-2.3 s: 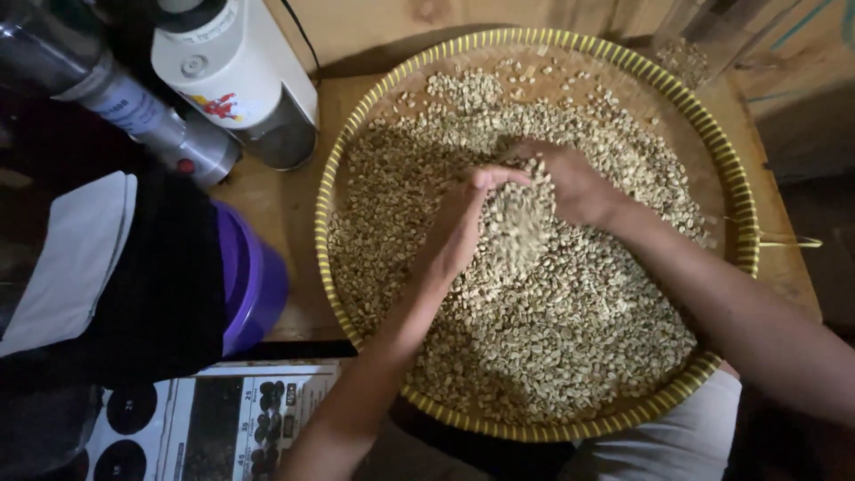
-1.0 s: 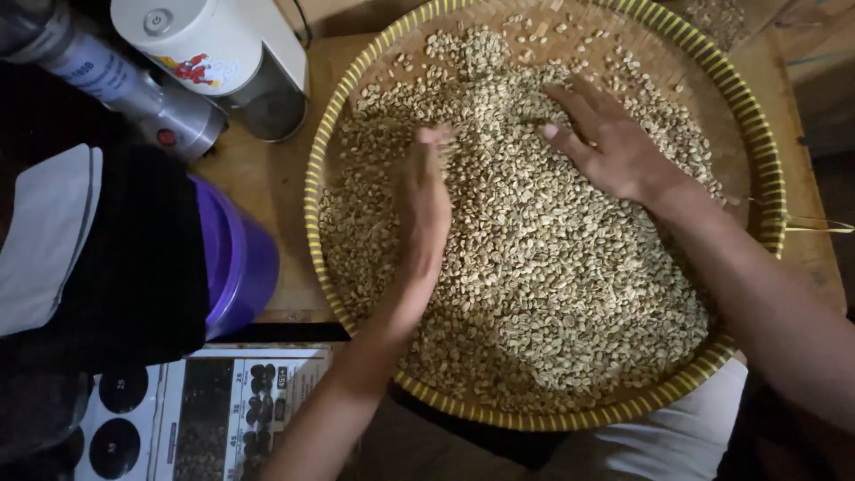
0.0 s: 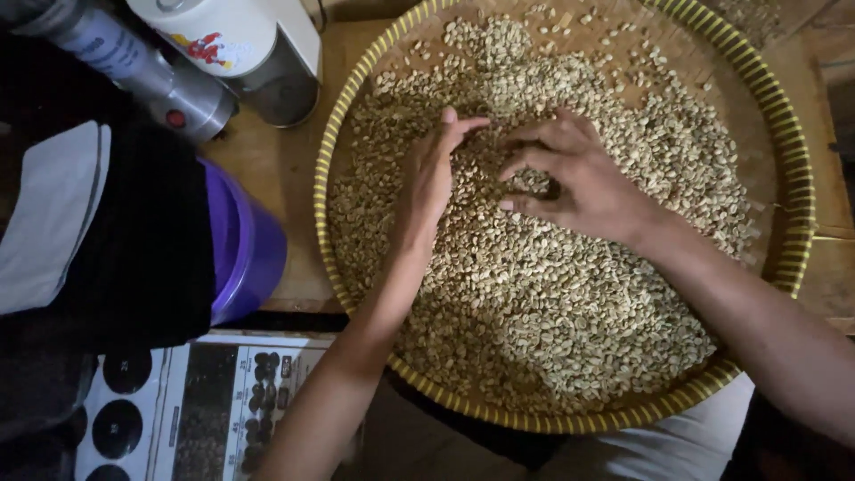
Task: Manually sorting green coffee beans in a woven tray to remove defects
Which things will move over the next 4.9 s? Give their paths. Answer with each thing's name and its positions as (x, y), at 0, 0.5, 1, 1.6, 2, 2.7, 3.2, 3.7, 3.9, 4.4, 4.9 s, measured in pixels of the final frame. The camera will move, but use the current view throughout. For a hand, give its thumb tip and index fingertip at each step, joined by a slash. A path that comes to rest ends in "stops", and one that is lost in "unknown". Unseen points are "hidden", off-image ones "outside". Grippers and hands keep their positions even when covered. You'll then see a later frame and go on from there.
left hand: (447, 119)/(490, 121) (472, 169)/(477, 151) (479, 205)/(480, 196) (485, 203)/(482, 195) (502, 198)/(487, 178) (484, 188)/(480, 173) (490, 198)/(483, 182) (481, 198)/(483, 181) (499, 215)/(493, 189) (488, 205)/(487, 182) (472, 189)/(473, 177)
right hand: (503, 211)/(505, 182) (515, 223)/(512, 213) (530, 160)/(529, 151) (529, 160)/(523, 148) (519, 185)/(511, 181) (558, 156)/(537, 154) (550, 176)/(523, 171) (558, 166)/(525, 166) (569, 125)/(550, 123) (564, 142)/(539, 142) (495, 143)/(484, 150)

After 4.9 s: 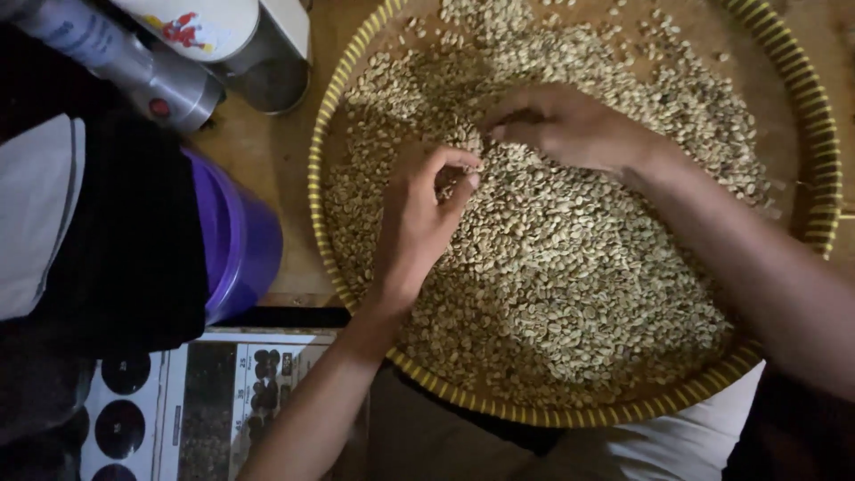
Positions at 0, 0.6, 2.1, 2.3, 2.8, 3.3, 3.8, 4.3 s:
left hand: (473, 178)/(475, 166) (502, 223)/(492, 187) (448, 166)/(460, 154) (450, 169)/(462, 155) (479, 187)/(477, 170) (481, 199)/(476, 178) (487, 202)/(488, 181) (464, 190)/(474, 174)
right hand: (497, 128)/(486, 136) (518, 178)/(511, 143) (493, 215)/(474, 214) (488, 217)/(471, 216) (513, 156)/(500, 164) (513, 189)/(513, 190) (527, 153)/(517, 155) (535, 189)/(517, 180)

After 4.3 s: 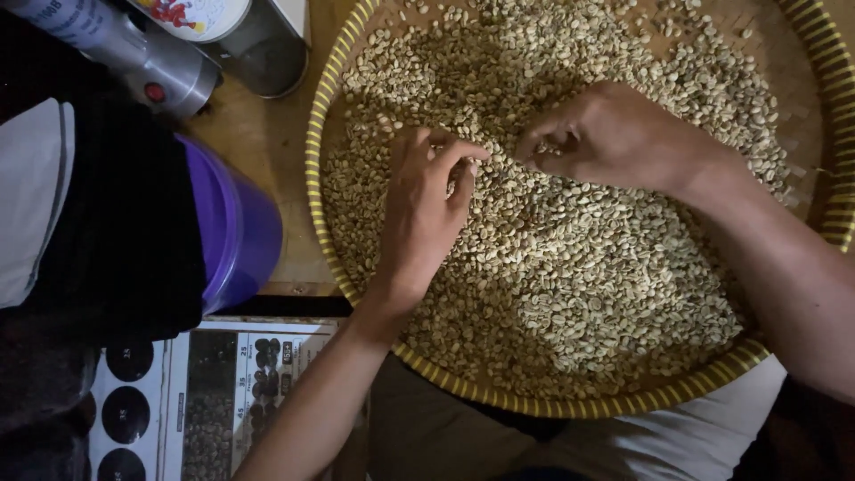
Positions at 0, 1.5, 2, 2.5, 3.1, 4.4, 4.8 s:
left hand: (467, 168)/(478, 150) (480, 179)/(484, 162) (481, 179)/(483, 161) (484, 179)/(482, 162) (483, 173)/(482, 157) (515, 214)/(513, 185) (480, 168)/(483, 148)
right hand: (543, 166)/(523, 157) (552, 154)/(533, 153) (547, 198)/(527, 180) (538, 192)/(535, 187) (543, 163)/(563, 182) (542, 119)/(567, 156) (542, 172)/(529, 179)

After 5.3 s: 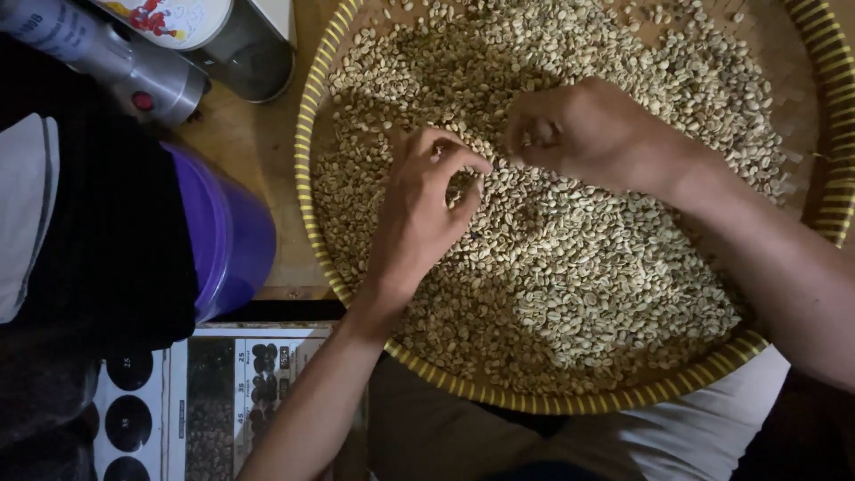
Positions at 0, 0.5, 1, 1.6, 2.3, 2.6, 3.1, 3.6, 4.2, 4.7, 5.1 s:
left hand: (481, 185)/(480, 172) (477, 176)/(480, 163) (482, 188)/(490, 182) (468, 187)/(464, 182) (485, 187)/(490, 158) (476, 190)/(478, 204) (481, 187)/(480, 175) (475, 186)/(476, 180) (485, 198)/(486, 188) (478, 192)/(483, 182) (478, 188)/(482, 180)
right hand: (529, 152)/(523, 155) (547, 161)/(532, 158) (564, 199)/(534, 191) (516, 214)/(495, 206) (525, 147)/(508, 143) (524, 117)/(513, 121) (534, 201)/(510, 193) (520, 218)/(502, 193) (521, 186)/(517, 155) (520, 212)/(514, 181) (519, 196)/(516, 179)

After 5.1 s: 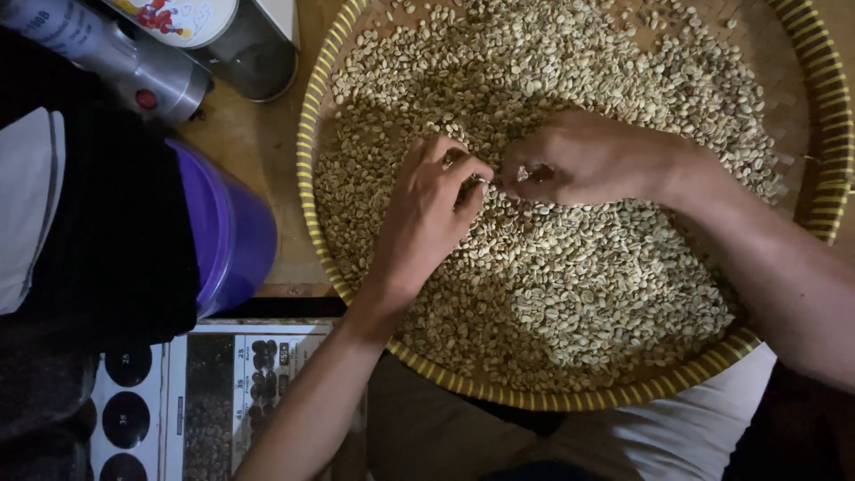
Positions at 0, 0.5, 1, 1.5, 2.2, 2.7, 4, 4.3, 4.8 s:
left hand: (480, 189)/(484, 181) (455, 162)/(470, 128) (440, 161)/(456, 129) (432, 163)/(446, 126) (461, 154)/(481, 132) (489, 185)/(491, 172) (473, 179)/(474, 167) (457, 160)/(469, 152) (447, 162)/(463, 153)
right hand: (521, 196)/(518, 179) (527, 104)/(549, 139) (525, 158)/(504, 161) (535, 136)/(503, 128) (548, 94)/(529, 80) (535, 166)/(522, 164) (548, 221)/(522, 205) (511, 157)/(514, 140) (500, 153)/(495, 141)

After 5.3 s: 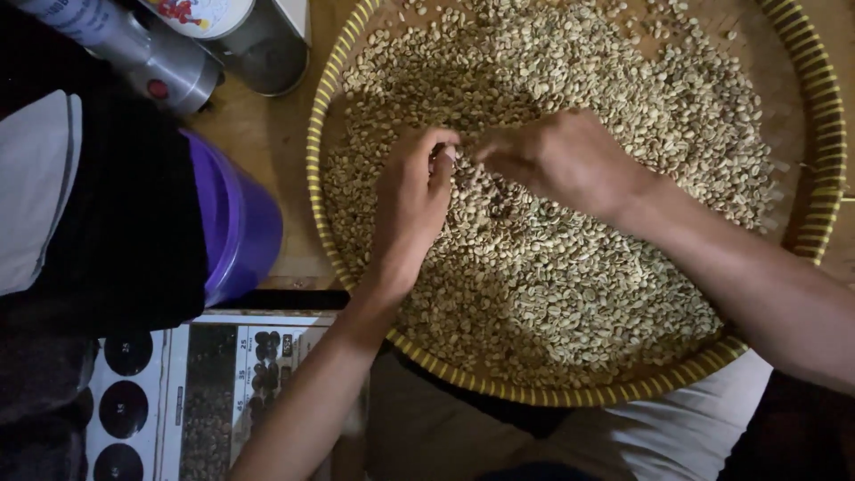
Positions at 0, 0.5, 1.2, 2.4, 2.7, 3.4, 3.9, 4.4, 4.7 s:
left hand: (449, 153)/(459, 142) (469, 171)/(470, 151) (467, 153)/(468, 150) (475, 152)/(474, 145) (473, 171)/(478, 158) (466, 174)/(471, 163) (465, 171)/(469, 161) (441, 149)/(451, 142) (468, 162)/(478, 150)
right hand: (493, 165)/(488, 152) (521, 112)/(510, 111) (498, 234)/(476, 203) (522, 144)/(529, 176) (524, 157)/(522, 176) (500, 197)/(486, 176) (502, 202)/(487, 185) (513, 169)/(501, 188) (528, 119)/(561, 161)

